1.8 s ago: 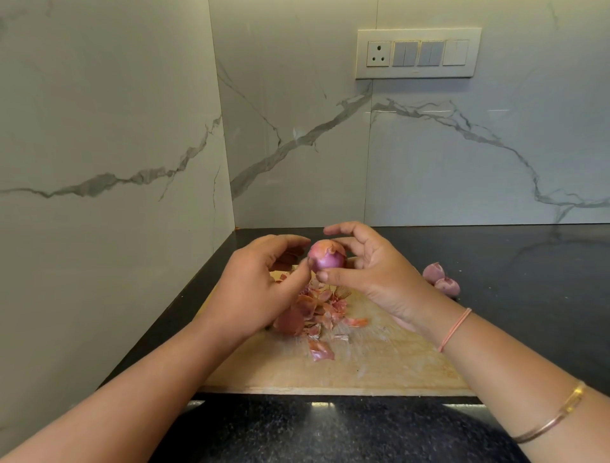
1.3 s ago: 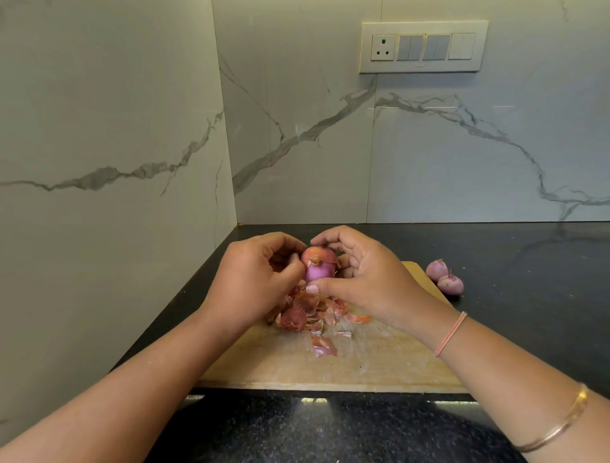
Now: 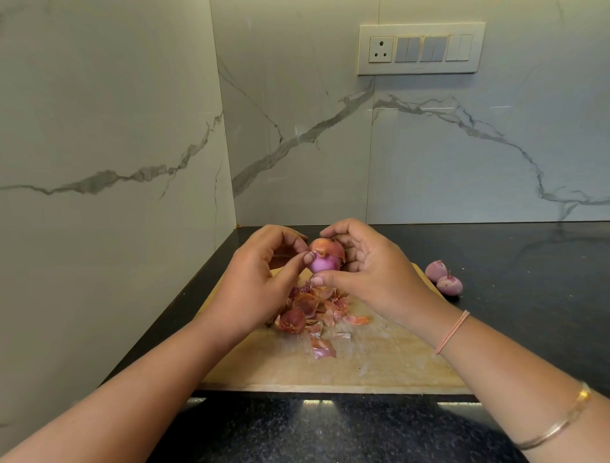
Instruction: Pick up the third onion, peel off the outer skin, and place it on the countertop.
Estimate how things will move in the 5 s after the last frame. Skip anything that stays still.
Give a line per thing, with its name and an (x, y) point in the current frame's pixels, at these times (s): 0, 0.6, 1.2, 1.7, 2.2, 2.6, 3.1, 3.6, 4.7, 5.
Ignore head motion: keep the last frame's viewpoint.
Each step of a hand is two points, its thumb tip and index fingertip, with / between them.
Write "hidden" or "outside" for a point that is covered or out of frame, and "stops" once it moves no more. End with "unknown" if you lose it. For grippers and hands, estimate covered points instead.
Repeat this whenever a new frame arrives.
left hand: (310, 256)/(308, 253) (283, 240)/(286, 246) (311, 247)/(308, 239) (315, 260)/(316, 248) (314, 263)/(316, 244) (312, 264)/(310, 249) (314, 259)/(313, 242) (306, 258)/(304, 251) (274, 242)/(271, 244) (287, 250)/(299, 232)
right hand: (307, 281)/(317, 236) (316, 277)/(324, 234) (319, 277)/(309, 233) (314, 287)/(308, 241) (311, 282)/(312, 242) (308, 284)/(312, 241) (312, 276)/(307, 241) (305, 283)/(302, 247) (315, 274)/(314, 237) (318, 276)/(320, 233)

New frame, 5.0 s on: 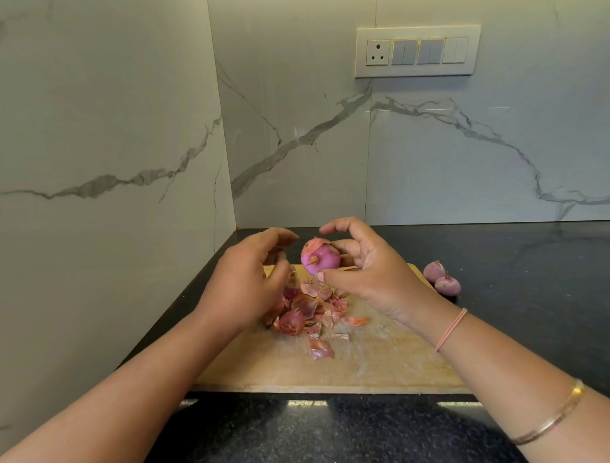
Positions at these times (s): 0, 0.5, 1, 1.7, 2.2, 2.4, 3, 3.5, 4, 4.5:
small red onion: (320, 257) (318, 258) (317, 257) (326, 250) (331, 253) (334, 254) (319, 255) (325, 252) (325, 254) (330, 257)
left hand: (285, 252)/(298, 234) (308, 262)/(312, 237) (285, 249)/(280, 245) (307, 272)/(311, 260) (311, 266)/(319, 258) (315, 268)/(324, 255) (298, 258)/(304, 262) (301, 255)/(305, 263) (299, 248)/(311, 249) (311, 256)/(314, 255)
right hand: (316, 277)/(317, 235) (312, 283)/(313, 237) (306, 282)/(306, 242) (312, 272)/(323, 235) (312, 278)/(309, 224) (310, 279)/(311, 232) (293, 282)/(303, 239) (310, 271)/(313, 240) (312, 274)/(318, 244) (305, 284)/(327, 240)

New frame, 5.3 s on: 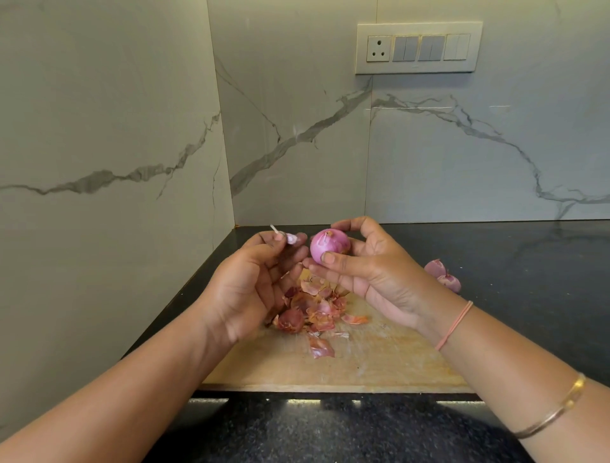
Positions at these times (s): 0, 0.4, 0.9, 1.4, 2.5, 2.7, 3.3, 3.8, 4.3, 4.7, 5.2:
small red onion: (330, 247) (325, 249) (317, 258) (322, 253) (320, 257) (318, 258) (318, 254) (321, 253) (320, 256) (314, 258) (318, 260)
left hand: (286, 239)/(293, 236) (301, 254)/(300, 249) (302, 246)/(309, 245) (301, 239)/(283, 267) (305, 259)/(290, 245) (299, 259)/(292, 246) (291, 254)/(291, 234) (277, 251)/(294, 250) (317, 252)/(318, 241) (309, 257)/(312, 248) (286, 259)/(303, 259)
right hand: (323, 264)/(327, 230) (321, 266)/(314, 230) (311, 278)/(304, 236) (313, 268)/(317, 240) (306, 288)/(315, 242) (304, 287)/(313, 243) (320, 261)/(313, 237) (327, 255)/(311, 241) (323, 259)/(311, 241) (309, 272)/(309, 243) (320, 256)/(306, 241)

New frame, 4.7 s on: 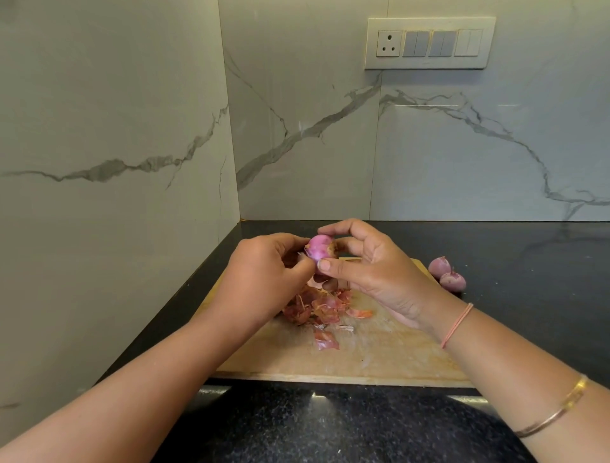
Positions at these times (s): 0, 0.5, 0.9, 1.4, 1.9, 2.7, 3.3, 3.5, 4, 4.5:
left hand: (316, 250)/(319, 241) (293, 251)/(310, 252) (320, 252)/(318, 243) (305, 247)/(308, 248) (292, 248)/(310, 246) (310, 257)/(319, 238) (304, 251)/(314, 233) (305, 249)/(315, 230) (306, 255)/(316, 228) (306, 243)/(314, 243)
right hand: (315, 265)/(316, 236) (327, 250)/(313, 235) (332, 244)/(319, 232) (324, 256)/(315, 242) (329, 257)/(315, 235) (316, 279)/(317, 241) (316, 275)/(318, 241) (321, 270)/(321, 237) (319, 277)/(319, 243) (328, 265)/(314, 234)

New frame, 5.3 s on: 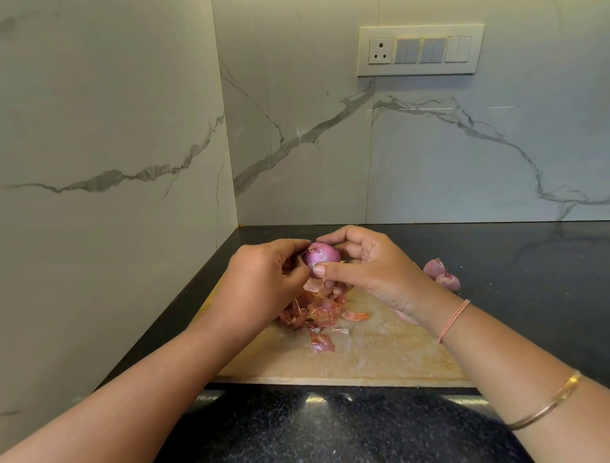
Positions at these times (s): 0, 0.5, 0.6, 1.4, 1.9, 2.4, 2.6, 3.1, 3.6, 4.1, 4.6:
small red onion: (321, 258) (322, 262) (321, 263) (318, 271) (328, 260) (330, 260) (329, 260) (315, 263) (328, 260) (320, 267) (325, 256)
left hand: (305, 257)/(314, 239) (311, 258)/(320, 235) (311, 256)/(320, 237) (292, 248)/(303, 241) (317, 265)/(320, 251) (312, 255)/(312, 256) (308, 252)/(308, 254) (291, 246)/(293, 244) (306, 252)/(308, 251) (278, 240)/(283, 241) (297, 253)/(314, 247)
right hand: (314, 273)/(314, 250) (318, 273)/(311, 251) (317, 273)/(310, 252) (318, 285)/(307, 256) (322, 276)/(314, 248) (312, 273)/(322, 244) (312, 275)/(326, 248) (308, 271)/(301, 241) (305, 269)/(317, 249) (309, 289)/(302, 255) (315, 286)/(308, 244)

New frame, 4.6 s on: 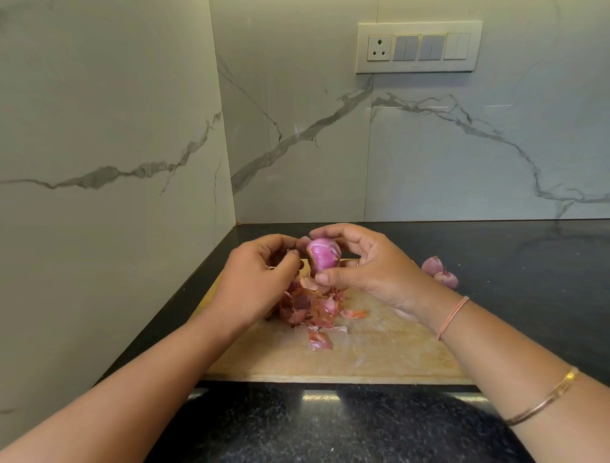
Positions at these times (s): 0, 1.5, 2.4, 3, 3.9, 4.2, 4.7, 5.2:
small red onion: (323, 254) (326, 252) (329, 242) (321, 254) (331, 251) (331, 255) (326, 259) (321, 263)
left hand: (295, 250)/(312, 244) (310, 253)/(312, 241) (288, 251)/(296, 245) (312, 252)/(316, 248) (302, 250)/(292, 278) (301, 261)/(307, 252) (316, 261)/(318, 244) (301, 259)/(310, 248)
right hand: (313, 284)/(306, 241) (308, 280)/(316, 236) (319, 265)/(321, 227) (312, 281)/(302, 240) (323, 256)/(310, 239) (314, 263)/(317, 231) (313, 273)/(312, 237) (305, 278)/(304, 245)

